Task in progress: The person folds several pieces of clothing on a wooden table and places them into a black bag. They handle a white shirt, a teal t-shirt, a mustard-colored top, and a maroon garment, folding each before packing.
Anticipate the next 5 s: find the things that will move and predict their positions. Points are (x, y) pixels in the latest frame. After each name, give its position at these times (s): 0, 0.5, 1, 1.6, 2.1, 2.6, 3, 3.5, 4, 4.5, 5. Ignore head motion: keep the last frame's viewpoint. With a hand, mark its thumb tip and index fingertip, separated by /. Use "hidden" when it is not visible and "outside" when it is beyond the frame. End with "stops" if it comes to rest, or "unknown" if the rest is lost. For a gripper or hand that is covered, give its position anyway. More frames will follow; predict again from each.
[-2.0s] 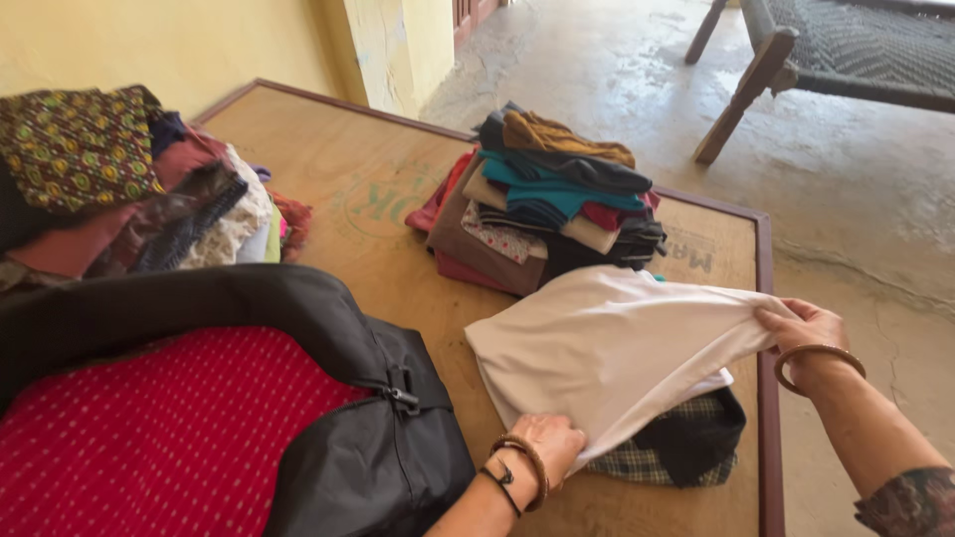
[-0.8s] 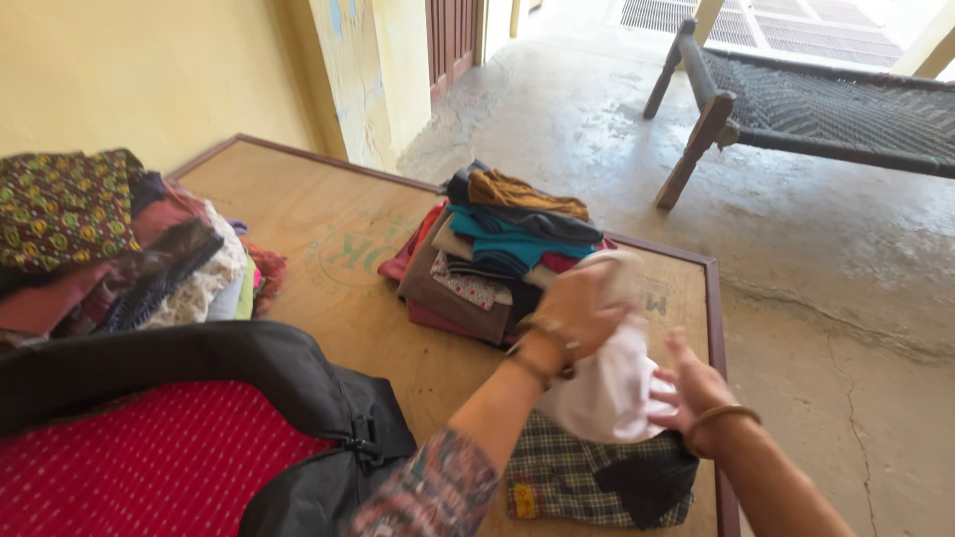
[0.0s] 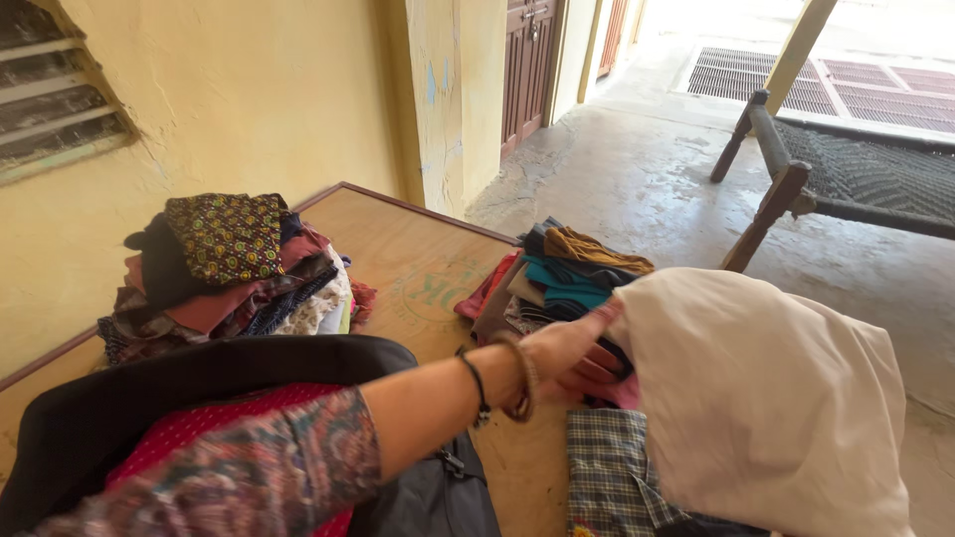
white shirt: (768, 395) (756, 412) (675, 432) (675, 423) (660, 469) (664, 465) (625, 438) (598, 380) (356, 415) (302, 408) (226, 418)
left hand: (627, 301)/(623, 365) (622, 319)/(638, 326) (628, 308)/(630, 333) (618, 312)/(610, 323) (569, 470)/(551, 476) (581, 438)/(564, 412) (653, 451)/(653, 428) (564, 297)/(585, 314) (265, 300)/(283, 306) (205, 290)/(248, 308) (109, 327)/(158, 322)
right hand: (727, 357)/(680, 358) (782, 371)/(727, 366) (769, 393)/(723, 390) (749, 372)/(738, 373) (728, 509)/(735, 519) (730, 499)/(734, 517) (739, 441)/(724, 442) (672, 340)/(611, 353) (439, 357)/(393, 395) (348, 346)/(313, 379) (276, 348)/(269, 368)

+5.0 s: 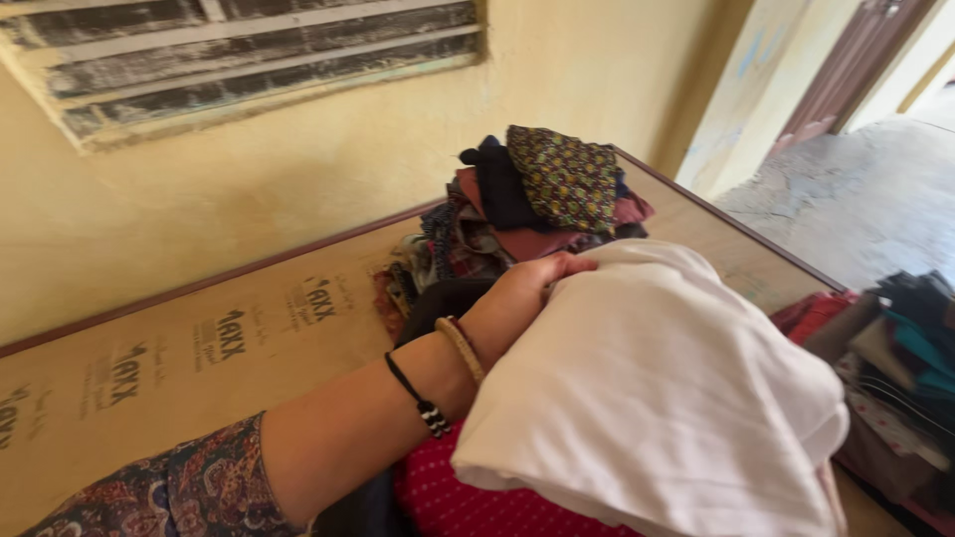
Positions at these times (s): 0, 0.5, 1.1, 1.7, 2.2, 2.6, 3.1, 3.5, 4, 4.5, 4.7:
white shirt: (657, 388) (536, 391) (445, 396) (443, 366) (431, 368) (441, 372) (441, 371) (438, 378) (408, 402) (428, 428) (436, 415)
left hand: (570, 254)/(607, 264) (460, 370)/(459, 385) (355, 408)/(367, 422) (439, 444)/(412, 363) (442, 423)/(437, 386) (442, 428)/(447, 389) (437, 443)/(446, 396) (444, 450)/(445, 407) (432, 467)/(437, 435) (409, 417)/(407, 399) (403, 451)/(404, 408)
right hand: (753, 346)/(698, 354) (567, 365)/(553, 368) (417, 362)/(398, 373) (407, 358)/(383, 368) (458, 372)/(453, 372) (549, 401)/(574, 334) (667, 463)/(737, 416) (661, 467)/(702, 407) (668, 469)/(677, 421) (431, 385)/(445, 365) (451, 399)/(440, 374)

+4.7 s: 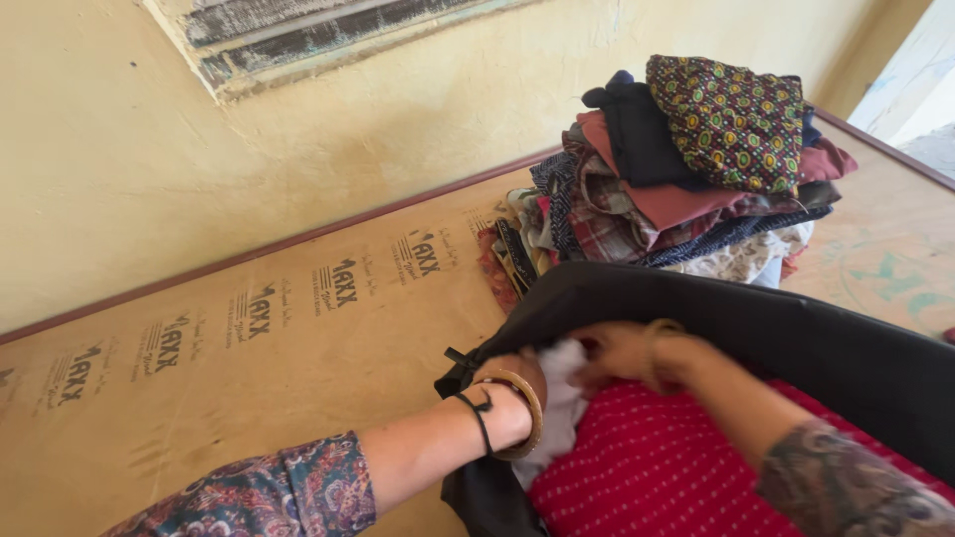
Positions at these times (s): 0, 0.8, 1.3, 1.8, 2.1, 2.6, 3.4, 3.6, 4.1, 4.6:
white shirt: (555, 395) (568, 383) (558, 365) (566, 359) (557, 373) (567, 368) (544, 403) (548, 404) (602, 400) (787, 401)
left hand: (517, 427)/(518, 381) (532, 393)/(529, 384) (565, 512)/(539, 487) (516, 518)/(529, 482) (522, 516)/(533, 481) (544, 405)/(538, 432) (552, 396)/(548, 386) (541, 396)/(541, 378) (536, 394)/(555, 347) (861, 387)/(848, 184)
right hand: (576, 383)/(562, 352) (585, 348)/(603, 337) (533, 404)/(540, 344) (518, 395)/(532, 356) (477, 473)/(470, 442) (505, 466)/(497, 448) outside/(751, 492) outside/(751, 490) (669, 495)/(685, 367) (861, 339)/(814, 285)

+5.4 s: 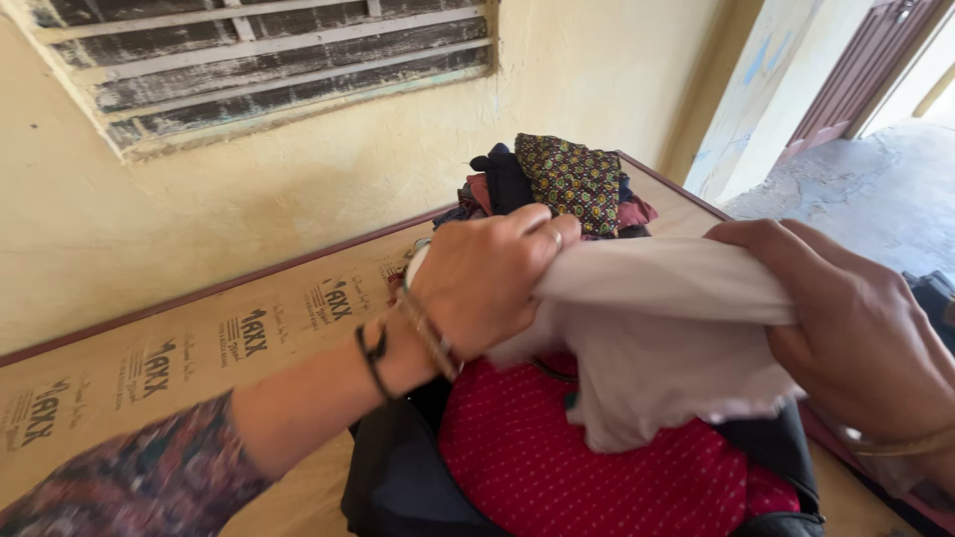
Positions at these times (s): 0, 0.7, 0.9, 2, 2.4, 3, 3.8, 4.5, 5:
white shirt: (657, 328) (578, 458) (575, 470) (579, 437) (573, 429) (591, 476) (587, 479) (600, 460) (575, 465)
left hand: (528, 280)/(564, 240) outside/(490, 529) (537, 446)/(517, 441) outside/(747, 499) outside/(715, 509) (637, 478)/(639, 375) (653, 445)/(659, 374) (449, 489)/(433, 464) (448, 418)/(447, 406)
right hand: (772, 303)/(728, 242) (646, 529)/(643, 503) (663, 478)/(683, 462) outside (712, 504)/(726, 485) (655, 455)/(695, 377) (683, 405)/(707, 397) outside (673, 479)/(682, 476)

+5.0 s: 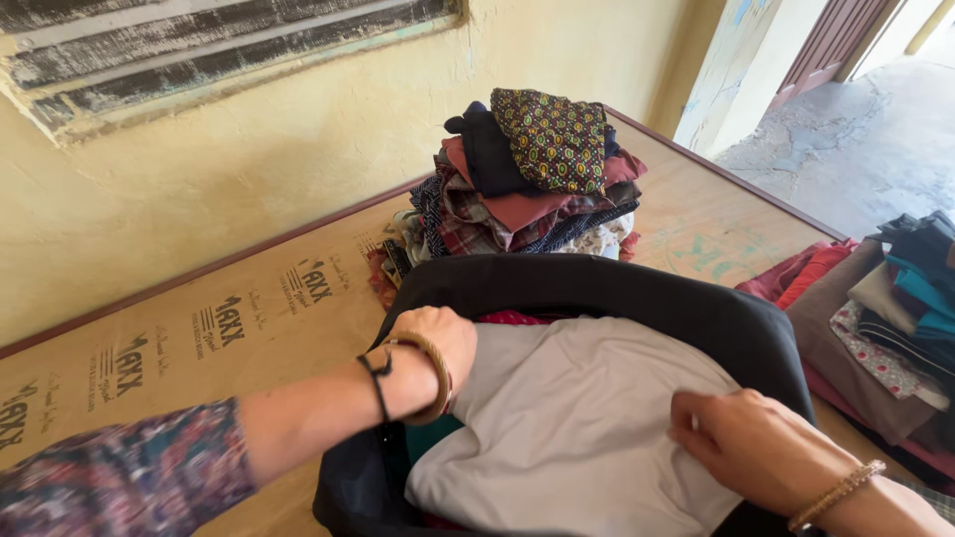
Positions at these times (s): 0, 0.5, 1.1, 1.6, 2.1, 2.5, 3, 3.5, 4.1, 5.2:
white shirt: (575, 425) (567, 414) (578, 429) (585, 423) (592, 413) (604, 403) (607, 402) (605, 412) (629, 332) (629, 332)
left hand: (442, 385)/(441, 372) (455, 307)/(464, 294) (582, 430)/(590, 344) (570, 390)/(568, 326) (708, 521)/(757, 488) (760, 470)/(775, 454) (762, 529)/(789, 530) (780, 507)/(796, 462) (548, 472)/(621, 355) outside
right hand: (675, 435)/(685, 431) (666, 425)/(670, 411) (639, 433)/(699, 358) (690, 366)/(722, 333) (778, 486)/(765, 479) outside/(834, 514) outside/(832, 524) outside/(820, 511) (780, 472)/(736, 437) outside

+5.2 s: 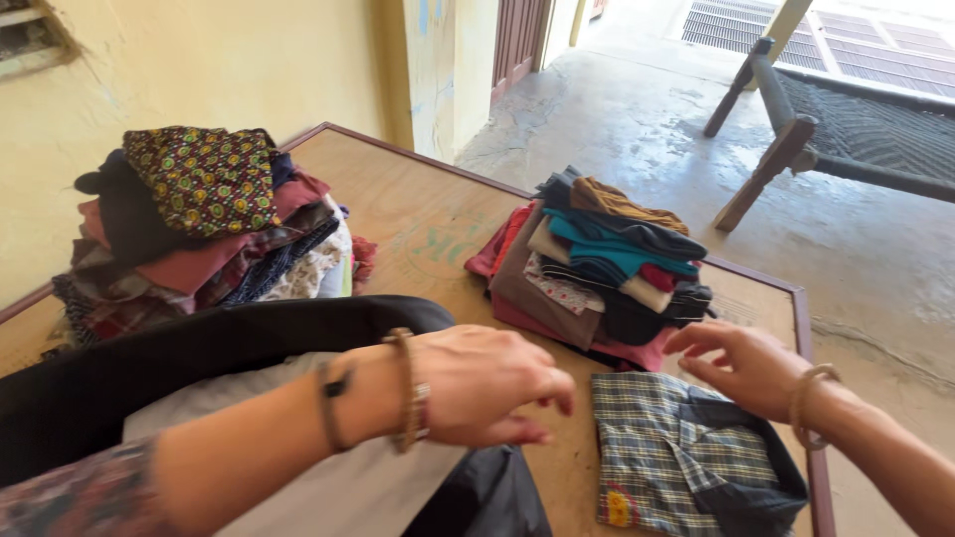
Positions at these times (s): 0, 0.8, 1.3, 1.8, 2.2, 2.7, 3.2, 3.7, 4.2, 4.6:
left hand: (542, 446)/(561, 412) (572, 380)/(577, 340) (600, 275)/(582, 244) (584, 237)/(562, 235) (588, 221)/(572, 219) (560, 228)/(549, 225) (601, 189)/(591, 195) (614, 114)/(595, 145) (564, 132)/(564, 154) (512, 130)/(499, 149)
right hand: (675, 361)/(662, 347) (659, 325)/(652, 285) (636, 285)/(638, 246) (652, 262)/(669, 208) (651, 228)/(652, 221) (650, 264)/(662, 228) (650, 271)/(659, 237) (631, 314)/(623, 279) (724, 285)/(734, 273) (743, 245)/(745, 240)

